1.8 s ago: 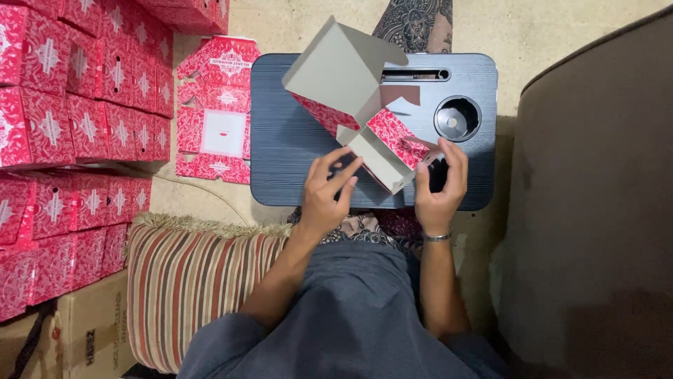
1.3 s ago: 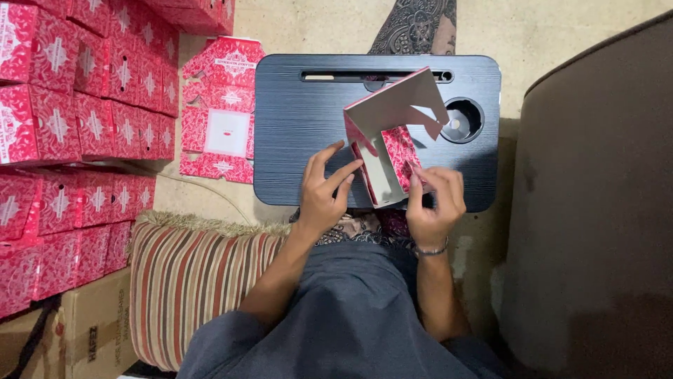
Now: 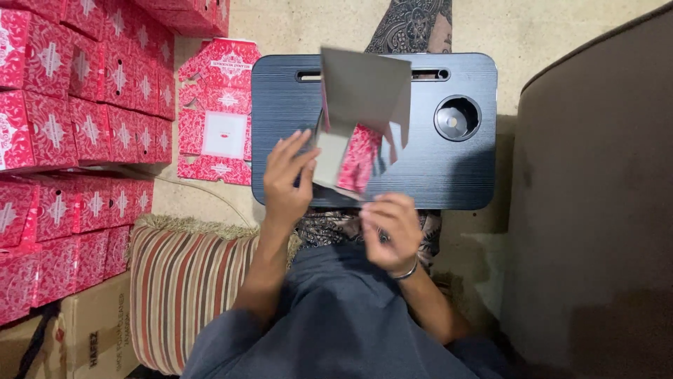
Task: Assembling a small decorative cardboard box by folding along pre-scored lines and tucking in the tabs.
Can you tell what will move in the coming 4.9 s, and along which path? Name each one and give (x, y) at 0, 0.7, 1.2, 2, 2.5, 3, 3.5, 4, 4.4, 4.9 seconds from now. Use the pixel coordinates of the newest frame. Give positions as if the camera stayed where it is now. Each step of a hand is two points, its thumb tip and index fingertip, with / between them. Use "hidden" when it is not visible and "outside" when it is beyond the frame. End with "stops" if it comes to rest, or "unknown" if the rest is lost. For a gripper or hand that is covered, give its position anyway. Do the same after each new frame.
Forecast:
pink patterned cardboard box: (355, 135) (333, 139) (368, 140) (381, 157) (381, 160) (379, 151) (376, 154) (391, 150) (397, 141) (392, 152)
left hand: (312, 158)/(320, 151) (320, 160)/(325, 145) (338, 179)/(352, 160) (369, 202)/(372, 167) (357, 181)/(342, 160) (370, 187)/(373, 187) (393, 223)/(392, 191) (358, 192)/(352, 171) (374, 167)/(338, 103) (358, 192)/(341, 134)
right hand: (360, 219)/(361, 214) (343, 191)/(342, 184) (370, 170)/(384, 165) (374, 193)/(395, 185) (383, 189)/(406, 192) (383, 188)/(401, 191) (388, 183)/(404, 176) (395, 182)/(409, 178) (399, 180)/(412, 170) (392, 185)/(411, 166)

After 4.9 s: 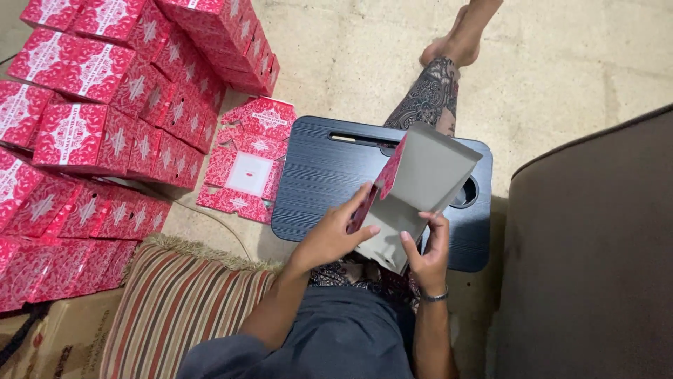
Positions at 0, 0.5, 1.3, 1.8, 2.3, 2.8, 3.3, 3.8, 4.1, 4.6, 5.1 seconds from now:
pink patterned cardboard box: (408, 202) (389, 226) (383, 260) (374, 266) (372, 283) (367, 282) (365, 286) (365, 288) (388, 246) (388, 221) (394, 214)
left hand: (379, 228)/(369, 180) (367, 231)/(359, 198) (352, 222)/(379, 202) (345, 232)/(362, 223) (376, 265)/(376, 262) (365, 280)/(371, 286) (355, 271)/(356, 277) (358, 264)/(361, 263) (357, 224)/(362, 219) (347, 207)/(349, 189) (359, 221)/(359, 191)
right hand: (403, 233)/(422, 218) (420, 243)/(423, 245) (430, 250)/(442, 220) (418, 260)/(428, 226) (394, 272)/(400, 266) (371, 288)/(388, 296) (396, 290)/(419, 296) (399, 284)/(418, 285) (421, 245)/(428, 243) (421, 242)/(443, 209) (420, 227)/(429, 206)

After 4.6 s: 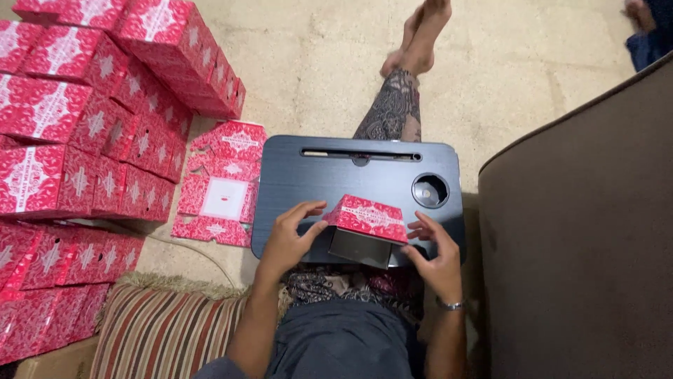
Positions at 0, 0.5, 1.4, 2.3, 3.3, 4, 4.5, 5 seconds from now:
left hand: (326, 222)/(326, 203) (339, 233)/(336, 204) (344, 227)/(337, 201) (338, 232)/(335, 208) stops
right hand: (401, 246)/(418, 211) (398, 232)/(405, 211) (393, 235)/(405, 213) (392, 236)/(404, 221) (405, 222)/(416, 207) (406, 222)/(417, 211) (404, 222)/(416, 215) (400, 221)/(411, 215)

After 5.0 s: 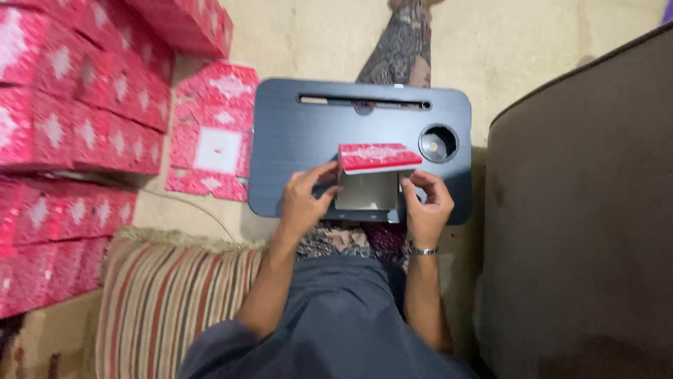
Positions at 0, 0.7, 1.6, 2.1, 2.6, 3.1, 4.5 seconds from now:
pink patterned cardboard box: (373, 177) (379, 171) (375, 151) (375, 151) (376, 148) (371, 150) (386, 188)
left hand: (337, 191)/(334, 167) (350, 187)/(352, 176) (342, 174)/(348, 172) (313, 162)/(274, 133) (366, 182)/(340, 137) (335, 167)/(338, 161) (354, 219)/(354, 183)
right hand: (402, 179)/(415, 173) (400, 195)/(414, 180) (388, 185)/(390, 182) (412, 182)/(475, 167) (382, 187)/(416, 152) (383, 202)/(431, 168) (402, 195)/(422, 175)

